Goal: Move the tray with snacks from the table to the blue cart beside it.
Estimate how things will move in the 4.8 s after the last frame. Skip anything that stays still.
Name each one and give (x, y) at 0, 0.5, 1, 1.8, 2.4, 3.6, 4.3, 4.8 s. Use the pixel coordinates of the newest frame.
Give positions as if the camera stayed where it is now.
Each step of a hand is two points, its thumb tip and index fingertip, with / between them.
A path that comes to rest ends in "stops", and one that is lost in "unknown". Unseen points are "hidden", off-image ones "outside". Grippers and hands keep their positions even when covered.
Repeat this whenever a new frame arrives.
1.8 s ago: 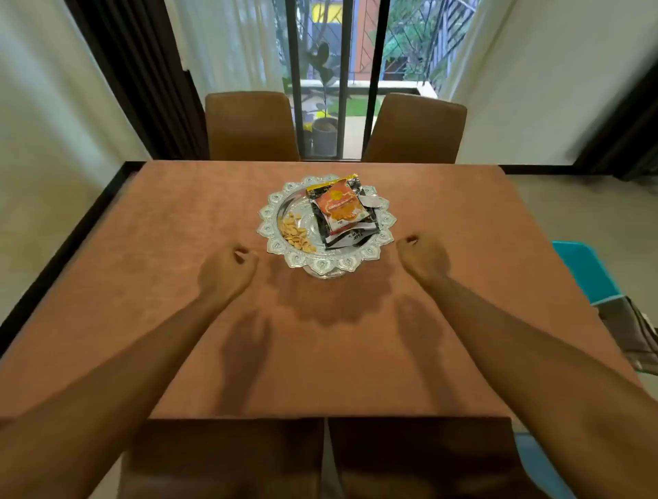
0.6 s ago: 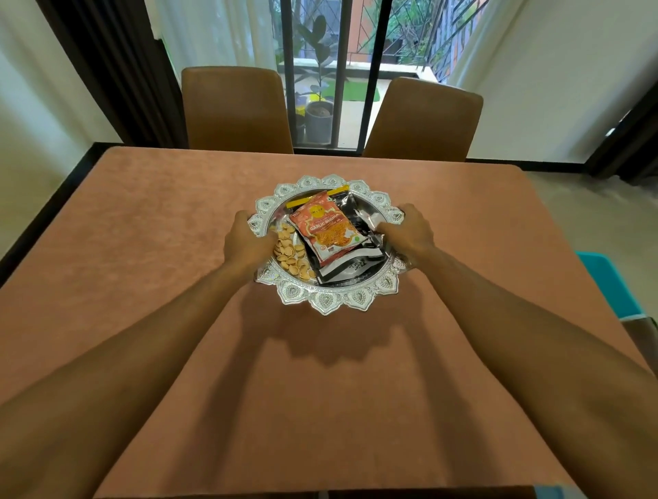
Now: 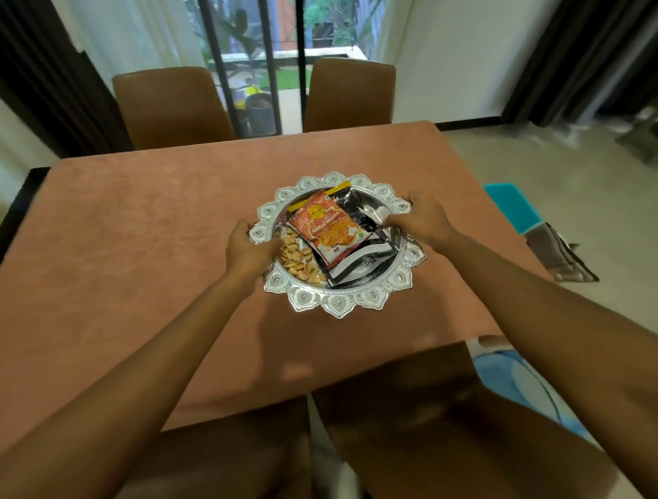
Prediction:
silver pedestal tray with snacks: (337, 244) (534, 350) outside outside outside (518, 181) (483, 201) (491, 191)
left hand: (282, 239)/(264, 227) (470, 329)/(450, 306) (634, 362)/(614, 337) outside/(644, 273) outside (533, 189)/(514, 192) (494, 211)/(478, 216) (522, 226)/(516, 223)
right hand: (382, 220)/(395, 207) (600, 340)/(616, 311) outside outside outside (534, 149)/(522, 145) (492, 171)/(479, 167) (510, 166)/(503, 165)

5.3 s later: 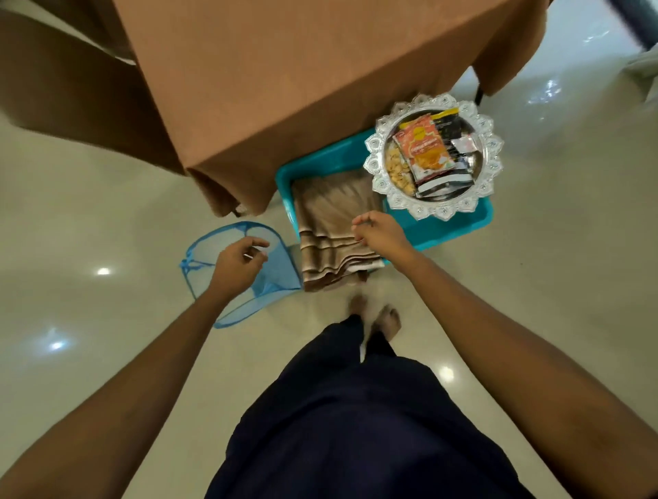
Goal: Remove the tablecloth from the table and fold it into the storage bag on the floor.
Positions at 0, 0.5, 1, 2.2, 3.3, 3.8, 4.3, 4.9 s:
orange tablecloth: (308, 67) (308, 67) (308, 67) outside outside outside outside outside
left hand: (262, 256)/(270, 249) (141, 280)/(149, 275) (49, 201)/(64, 198) outside outside outside outside outside
right hand: (352, 231)/(352, 229) (207, 240)/(208, 236) (159, 158)/(186, 144) outside outside outside outside outside

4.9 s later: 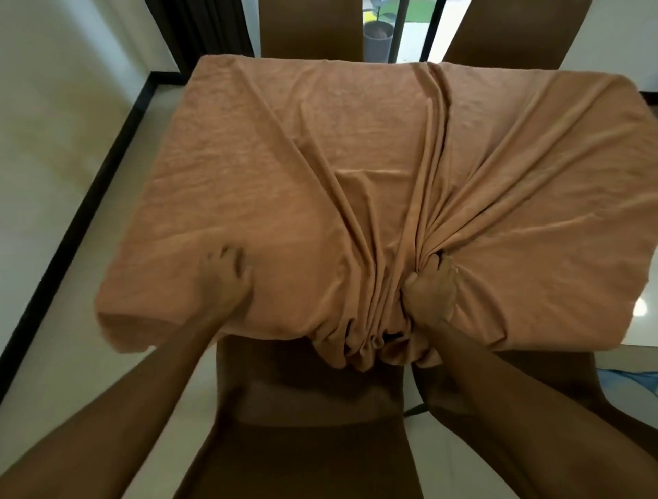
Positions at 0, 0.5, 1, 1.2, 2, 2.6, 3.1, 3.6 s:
orange tablecloth: (375, 206) (370, 206) (394, 211) (397, 214) (448, 222) (480, 221) (497, 210) (507, 210)
left hand: (246, 266)/(239, 257) (311, 252)/(315, 256) (368, 301)/(383, 295) (269, 265)/(252, 258) (400, 292)/(409, 288) (359, 251)/(380, 204) (412, 221)/(417, 213) (438, 215)/(432, 204)
right hand: (417, 277)/(432, 261) (414, 276)/(427, 264) (399, 272)/(438, 251) (406, 274)/(429, 256) (397, 266)/(435, 246) (439, 298)/(421, 284) (446, 275)/(479, 219) (448, 249)/(455, 236)

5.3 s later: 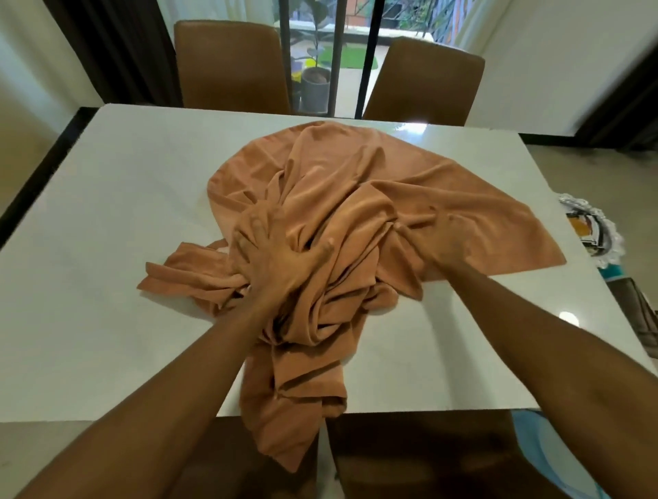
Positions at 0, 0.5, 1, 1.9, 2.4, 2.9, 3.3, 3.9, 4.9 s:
orange tablecloth: hidden (333, 252) (308, 279) (325, 304) (319, 311) (330, 326) (340, 345) (417, 400) outside

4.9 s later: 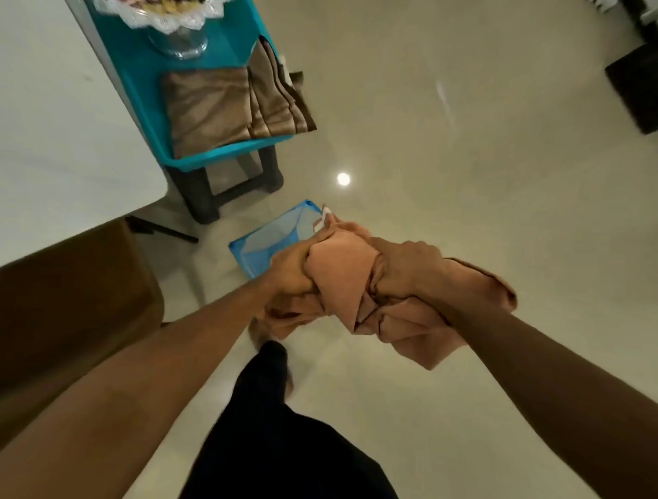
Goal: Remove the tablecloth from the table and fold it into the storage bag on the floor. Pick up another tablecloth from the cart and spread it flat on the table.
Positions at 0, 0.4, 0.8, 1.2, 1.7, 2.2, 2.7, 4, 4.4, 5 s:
orange tablecloth: (360, 288) (322, 278) (291, 266) (281, 259) (284, 254) stops
brown and white leaf-patterned tablecloth: (234, 103) (234, 103) (234, 103) (234, 103) (234, 103) (234, 103) (233, 95) (256, 62) (161, 43) outside
left hand: (322, 283)/(323, 234) (250, 276)/(231, 260) (255, 267)/(257, 261) (254, 278)/(255, 272) (248, 248)/(250, 239) (224, 144)/(226, 140) (249, 178)/(213, 142) (178, 40)/(184, 38) outside outside
right hand: (372, 281)/(366, 239) (315, 237)/(319, 234) (267, 237)/(281, 229) (288, 250)/(297, 246) (303, 206)/(306, 210) (305, 143)/(295, 128) (250, 143)/(232, 133) (246, 4)/(255, 17) outside outside

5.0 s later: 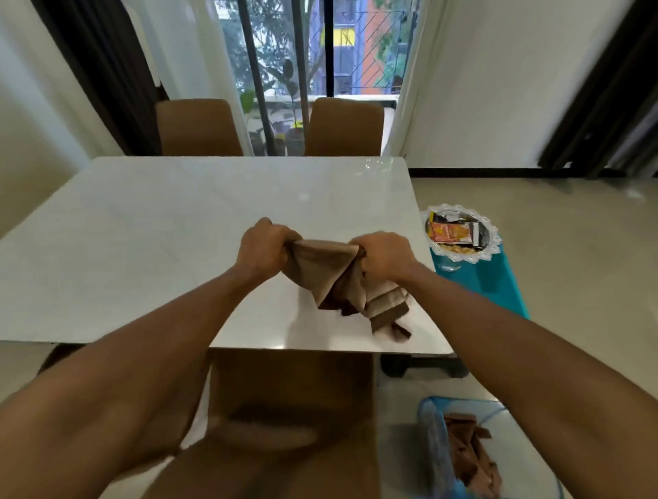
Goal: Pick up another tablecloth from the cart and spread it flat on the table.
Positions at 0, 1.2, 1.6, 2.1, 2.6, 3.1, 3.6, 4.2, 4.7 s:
brown and white leaf-patterned tablecloth: (341, 280) (243, 256) (240, 258) (230, 281) (232, 280) (232, 281) (229, 284) (236, 287) (204, 292)
left hand: (278, 245)/(300, 240) (245, 301)/(245, 272) (220, 292)/(233, 287) (234, 285)/(239, 269) (265, 276)/(269, 263) (271, 306)/(264, 264) (269, 238)/(252, 234) (218, 250)/(229, 251) (131, 278)/(138, 276)
right hand: (362, 258)/(348, 250) (260, 281)/(271, 267) (247, 299)/(259, 297) (267, 279)/(264, 271) (272, 288)/(276, 271) (276, 276)/(278, 269) (264, 300)/(264, 271) (266, 264)/(277, 265) (219, 284)/(221, 268)

